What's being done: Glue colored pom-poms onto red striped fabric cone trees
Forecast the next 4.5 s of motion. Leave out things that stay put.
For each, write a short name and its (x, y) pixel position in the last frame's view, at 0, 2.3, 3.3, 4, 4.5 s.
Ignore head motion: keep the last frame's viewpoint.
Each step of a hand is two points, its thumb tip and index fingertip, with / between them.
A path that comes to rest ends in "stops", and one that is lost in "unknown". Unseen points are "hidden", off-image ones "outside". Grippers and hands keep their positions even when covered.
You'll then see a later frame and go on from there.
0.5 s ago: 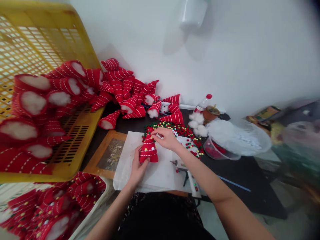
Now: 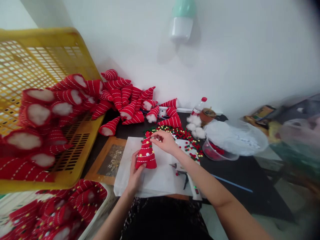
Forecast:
red striped fabric cone: (110, 127) (107, 126) (158, 145) (157, 142) (156, 143)
white hot glue gun: (190, 176) (192, 176) (199, 157) (203, 158) (188, 161)
left hand: (145, 162)/(140, 152) (111, 128)/(106, 126) (154, 154)/(149, 149) (156, 153)/(146, 148) (156, 153)/(150, 142)
right hand: (151, 139)/(151, 138) (191, 188)/(194, 187) (194, 165)/(190, 165) (197, 165)/(192, 163) (182, 167)/(177, 169)

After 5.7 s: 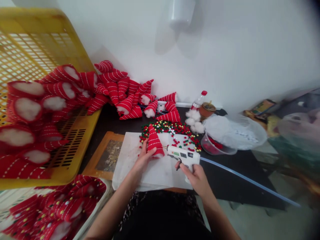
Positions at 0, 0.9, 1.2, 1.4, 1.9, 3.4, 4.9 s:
left hand: (156, 147)/(150, 138) (157, 155)/(150, 138) stops
right hand: (181, 164)/(177, 168) (179, 169)/(179, 176) (180, 169)/(180, 177) (180, 169)/(181, 179) (181, 170)/(180, 175) (179, 165)/(178, 169) unknown

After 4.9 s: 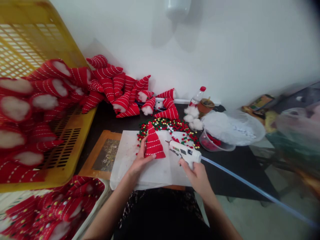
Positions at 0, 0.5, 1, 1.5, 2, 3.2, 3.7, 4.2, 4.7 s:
white hot glue gun: hidden (175, 159) (175, 159) (176, 160) (180, 155) (182, 153) (183, 152) (183, 152) (186, 151)

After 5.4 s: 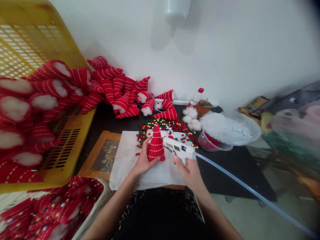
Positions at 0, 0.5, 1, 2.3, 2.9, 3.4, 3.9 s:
red striped fabric cone: (156, 145) (156, 144) (157, 145) (149, 140) (152, 142) (152, 145) (152, 145)
white hot glue gun: (181, 149) (182, 148) (181, 146) (187, 162) (186, 165) stops
small red pom-pom: hidden hidden hidden hidden (182, 144) (177, 144) (158, 155)
left hand: (160, 157)/(151, 137) (160, 157)/(150, 137) (160, 158)/(152, 138) (154, 149)/(143, 137) (155, 152)/(147, 139) (154, 155)/(147, 141) (156, 155)/(148, 141)
right hand: (175, 157)/(174, 162) (176, 157)/(173, 156) (174, 154)/(172, 154) (185, 167)/(190, 176) (186, 147)/(184, 149) (179, 147)/(176, 147) (159, 155)/(157, 157)

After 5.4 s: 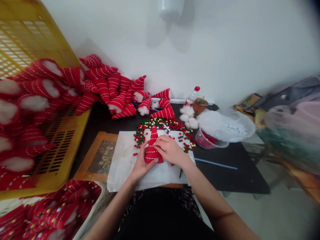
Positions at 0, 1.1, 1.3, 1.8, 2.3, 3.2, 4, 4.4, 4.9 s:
small green pom-pom: hidden hidden hidden (171, 127) (161, 131) (156, 133) (152, 133) stops
small white pom-pom: hidden hidden hidden hidden hidden hidden hidden (164, 126) (163, 134)
right hand: (156, 145)/(152, 147) (163, 143)/(164, 142) (159, 145)/(159, 145) (172, 128)/(169, 129) (163, 132)/(160, 132) (157, 134)/(155, 136) (172, 130)/(168, 130) (166, 127)/(163, 128) (165, 135)/(162, 134)

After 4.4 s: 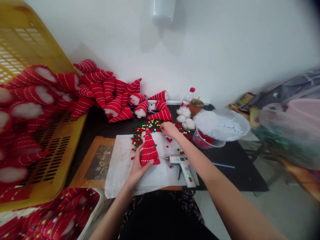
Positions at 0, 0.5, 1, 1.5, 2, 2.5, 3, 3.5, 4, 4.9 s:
small white pom-pom: (161, 128) (161, 136) (152, 152) (152, 151) (153, 151) (149, 150) (151, 151) (152, 151) (153, 152) (155, 154)
small yellow pom-pom: hidden hidden hidden hidden (187, 145) (160, 149) (157, 149) (163, 146) (157, 150) (148, 156)
right hand: (163, 129)/(160, 130) (162, 137)/(160, 136) (153, 153)/(150, 155) (191, 139)/(187, 141) (188, 144)/(185, 145) (162, 149)/(159, 150) (159, 150)/(156, 150) (163, 147)/(159, 146) (147, 154)/(142, 155) (155, 140)/(152, 141)

